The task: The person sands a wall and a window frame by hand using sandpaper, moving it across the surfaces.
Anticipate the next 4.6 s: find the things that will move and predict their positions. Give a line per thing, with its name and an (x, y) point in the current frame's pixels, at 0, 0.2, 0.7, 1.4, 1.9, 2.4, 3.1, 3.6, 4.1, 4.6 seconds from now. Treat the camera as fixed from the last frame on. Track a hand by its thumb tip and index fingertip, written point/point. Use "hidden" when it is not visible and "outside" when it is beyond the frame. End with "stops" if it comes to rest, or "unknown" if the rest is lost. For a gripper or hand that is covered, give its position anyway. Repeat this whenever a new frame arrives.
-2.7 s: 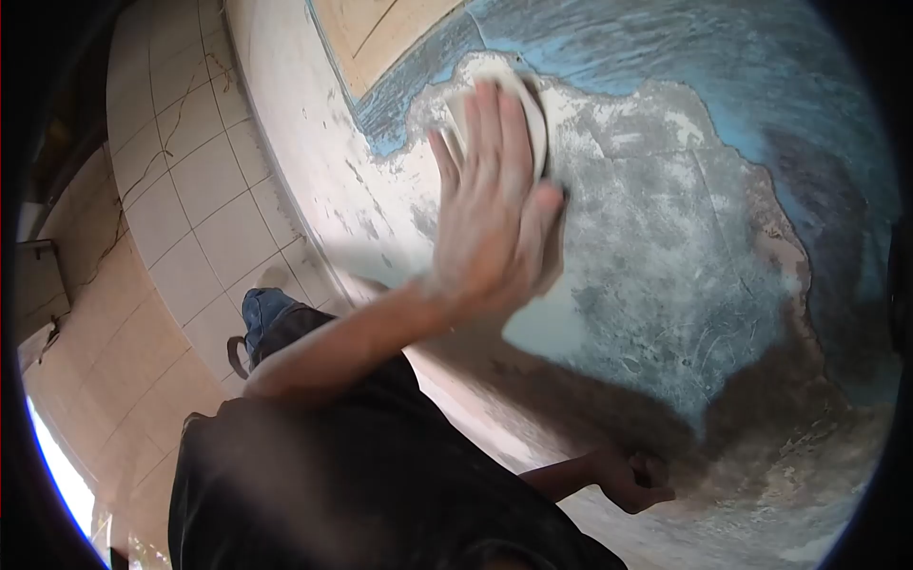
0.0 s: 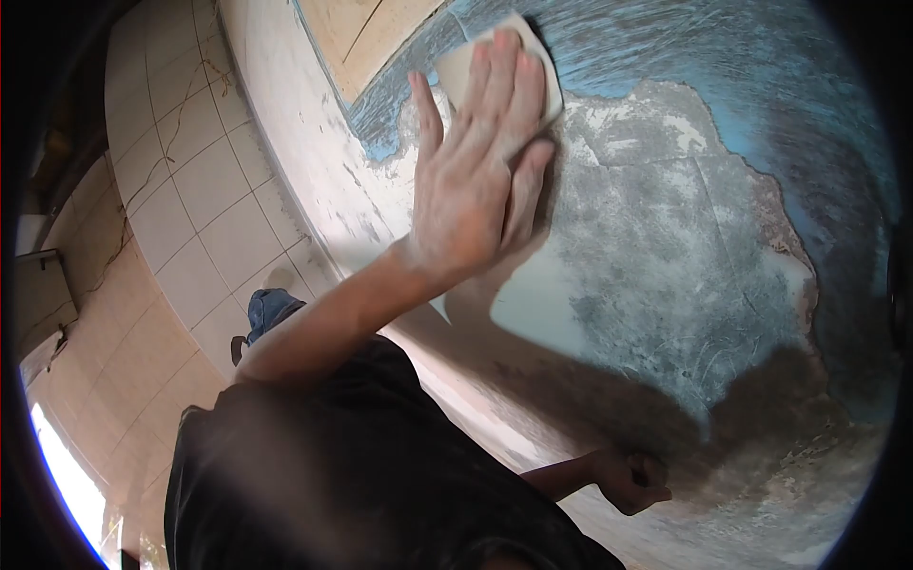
folded pale sandpaper sheet: (498, 78) (510, 166) (508, 123) (504, 181) (500, 108) (495, 151) (498, 170) (482, 133) (471, 93) (485, 189)
left hand: (544, 166)/(535, 75) (542, 208)/(543, 128) (532, 184)/(533, 114) (544, 237)/(532, 153) (546, 200)/(545, 116) (549, 214)/(536, 125) (545, 230)/(538, 146) (536, 204)/(522, 118) (530, 184)/(513, 97) (529, 237)/(524, 160)
right hand: (668, 502)/(640, 463) (666, 501)/(639, 462) (653, 500)/(663, 477) (668, 500)/(657, 467) (671, 481)/(658, 453) (667, 485)/(658, 452) (666, 485)/(652, 454) (664, 478)/(649, 451) stops

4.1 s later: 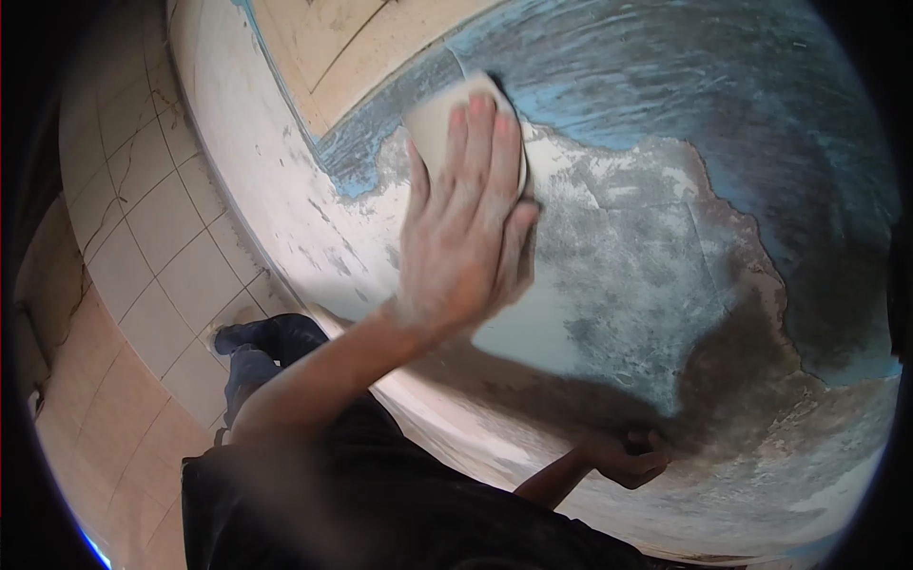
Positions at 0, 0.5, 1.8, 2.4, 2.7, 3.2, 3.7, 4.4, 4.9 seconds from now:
folded pale sandpaper sheet: (466, 134) (478, 227) (519, 182) (504, 186) (510, 224) (503, 136) (512, 217) (509, 200) (509, 223)
left hand: (526, 222)/(511, 139) (521, 269)/(516, 197) (569, 267)/(567, 178) (552, 259)/(555, 177) (547, 281)/(553, 208) (562, 225)/(549, 131) (561, 271)/(561, 189) (558, 270)/(558, 184) (549, 290)/(555, 210)

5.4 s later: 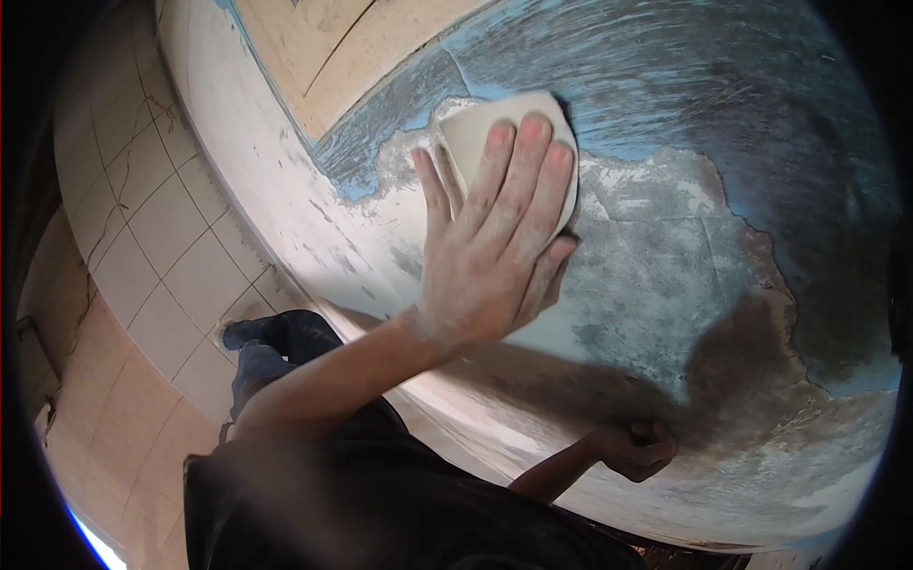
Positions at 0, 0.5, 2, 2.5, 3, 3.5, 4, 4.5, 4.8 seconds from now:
folded pale sandpaper sheet: (508, 157) (498, 220) (496, 207) (508, 139) (500, 189) (499, 220) (489, 142) (503, 101) (513, 134)
left hand: (562, 252)/(558, 165) (545, 275)/(537, 189) (530, 271)/(544, 193) (537, 230)/(551, 140) (543, 264)/(550, 177) (537, 275)/(546, 198) (535, 232)/(536, 145) (558, 210)/(551, 110) (557, 233)/(566, 147)
right hand: (674, 451)/(652, 430) (676, 450)/(650, 429) (329, 385)/(320, 374) (324, 394)/(317, 390) (313, 386)/(307, 363) (322, 383)/(318, 368) (359, 366)/(365, 355) (680, 469)/(663, 449) (675, 462)/(654, 443)

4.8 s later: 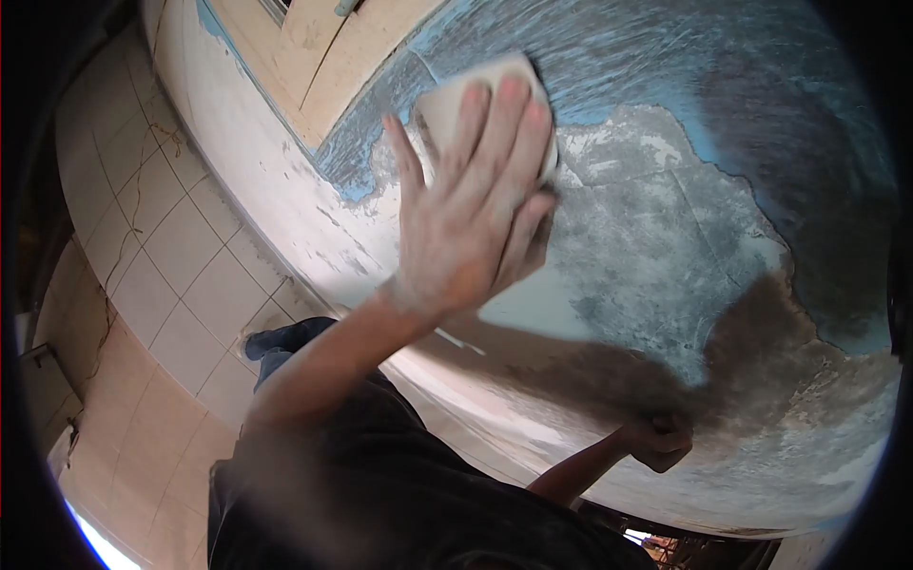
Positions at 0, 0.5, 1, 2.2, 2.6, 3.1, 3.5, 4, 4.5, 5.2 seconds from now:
folded pale sandpaper sheet: (485, 120) (472, 148) (464, 203) (465, 193) (466, 174) (480, 145) (512, 137) (516, 222) (556, 190) (505, 207)
left hand: (540, 208)/(535, 124) (534, 224)/(516, 141) (538, 261)/(496, 167) (515, 232)/(493, 158) (509, 211)/(487, 141) (530, 199)/(513, 124) (563, 205)/(551, 125) (566, 259)/(558, 184) (608, 260)/(613, 173) (569, 257)/(563, 177)

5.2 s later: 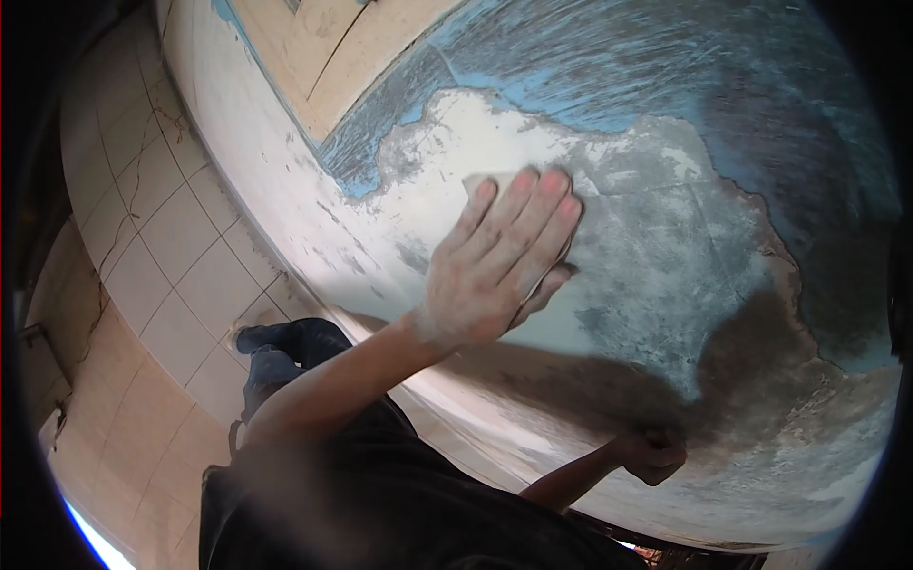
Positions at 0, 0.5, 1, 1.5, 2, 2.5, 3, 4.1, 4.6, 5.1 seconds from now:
folded pale sandpaper sheet: (516, 212) (483, 143) (478, 170) (516, 251) (474, 154) (482, 180) (484, 171) (503, 141) (507, 219) (476, 173)
left hand: (578, 266)/(578, 185) (552, 213)/(530, 125) (527, 219)/(502, 142) (568, 283)/(535, 207) (536, 203)/(475, 119) (545, 229)/(489, 143) (542, 220)/(488, 132) (587, 210)/(532, 100) (566, 264)/(546, 183) (533, 230)/(506, 150)
right hand: (684, 455)/(662, 437) (685, 455)/(662, 437) (683, 450)/(663, 437) (688, 462)/(680, 458) stops

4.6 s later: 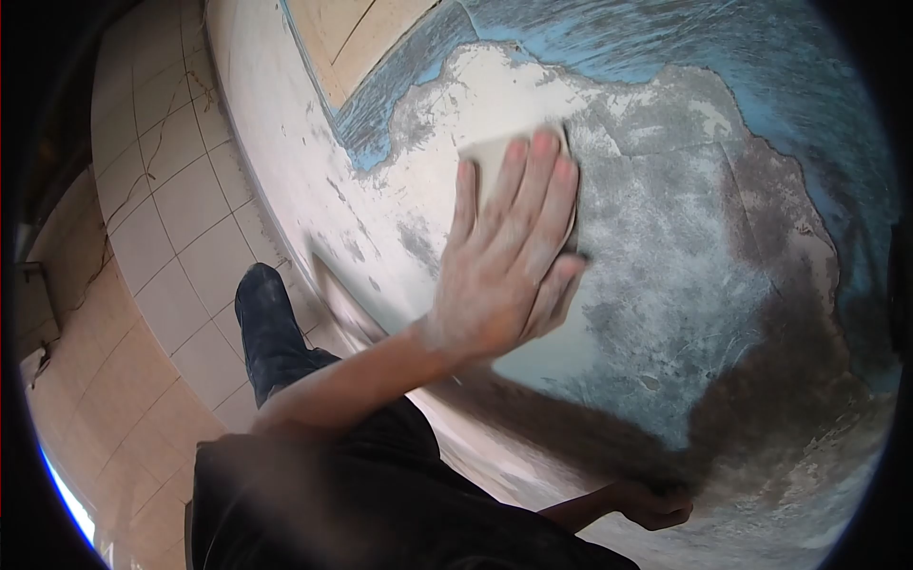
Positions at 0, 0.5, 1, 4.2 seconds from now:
folded pale sandpaper sheet: (518, 182) (488, 130) (467, 139) (467, 163)
left hand: (580, 243)/(564, 144) (545, 202)/(523, 107) (535, 214)/(512, 121) (523, 218)/(503, 129)

